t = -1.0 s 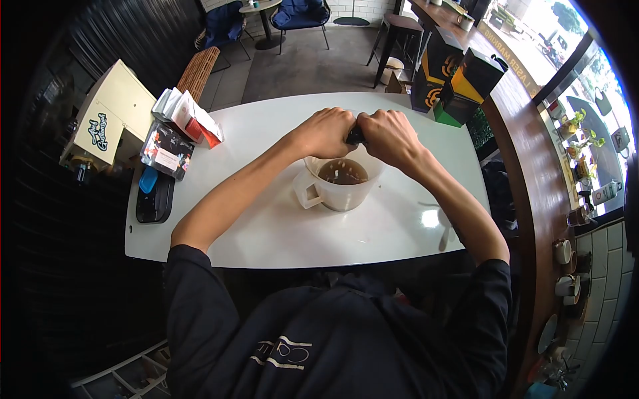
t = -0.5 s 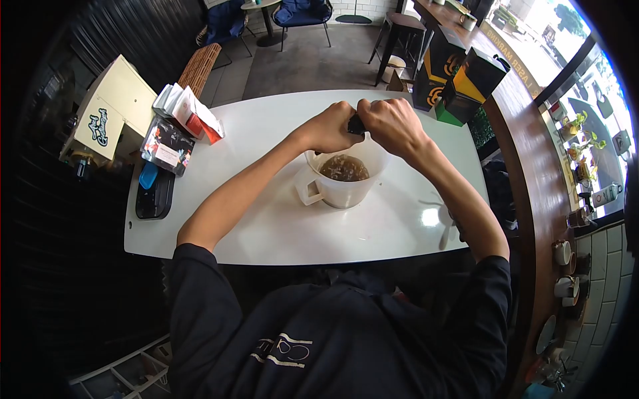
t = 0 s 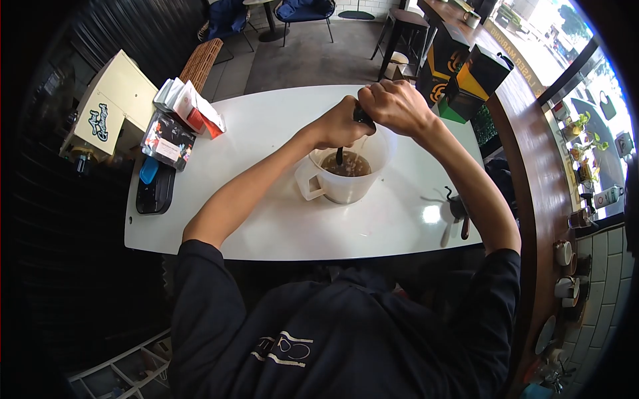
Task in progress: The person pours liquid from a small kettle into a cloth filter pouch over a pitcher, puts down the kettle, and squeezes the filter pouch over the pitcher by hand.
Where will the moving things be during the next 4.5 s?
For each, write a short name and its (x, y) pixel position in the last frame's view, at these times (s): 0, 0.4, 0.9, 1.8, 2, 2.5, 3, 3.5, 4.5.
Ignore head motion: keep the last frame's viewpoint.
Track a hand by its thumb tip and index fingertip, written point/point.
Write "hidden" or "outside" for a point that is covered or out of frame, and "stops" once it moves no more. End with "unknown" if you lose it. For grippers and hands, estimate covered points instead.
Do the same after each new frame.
black cloth filter pouch: (361, 116) (361, 116) (367, 120) (376, 126) (369, 128) (359, 128) (360, 122) (363, 114) (360, 119)
left hand: (368, 131)/(362, 128) (374, 135)/(366, 134) (369, 132)/(359, 106) (354, 123)/(362, 105) (354, 131)/(355, 111) (340, 127)/(340, 123) (360, 128)/(350, 129) (369, 130)/(367, 131) (367, 132)/(360, 136)
right hand: (371, 99)/(376, 96) (366, 99)/(374, 98) (390, 118)/(390, 109) (369, 142)/(374, 146) (366, 150)/(368, 147) (374, 135)/(373, 130) (367, 109)/(374, 107) (368, 96)/(376, 94) (363, 102)/(371, 101)

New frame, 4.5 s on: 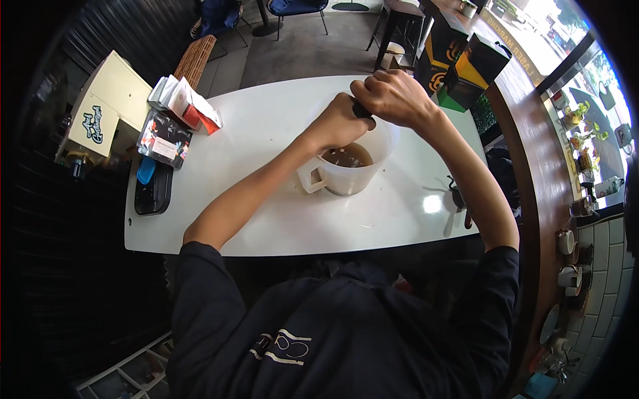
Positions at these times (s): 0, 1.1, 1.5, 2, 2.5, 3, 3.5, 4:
black cloth filter pouch: (360, 109) (373, 106) (374, 109) (364, 110) (368, 107) (371, 103) (364, 101) (361, 99)
left hand: (369, 122)/(361, 126) (353, 120)/(352, 98) (344, 96)/(357, 84) (346, 109)/(343, 104) (370, 110)/(360, 109) (379, 115)/(378, 118) (378, 122)/(367, 116) (374, 123)/(362, 113)
right hand: (363, 91)/(371, 90) (373, 124)/(375, 105) (371, 136)/(375, 135) (372, 122)/(377, 115) (378, 93)/(384, 94) (379, 82)/(384, 80) (356, 80)/(379, 80) (356, 74)/(377, 77)

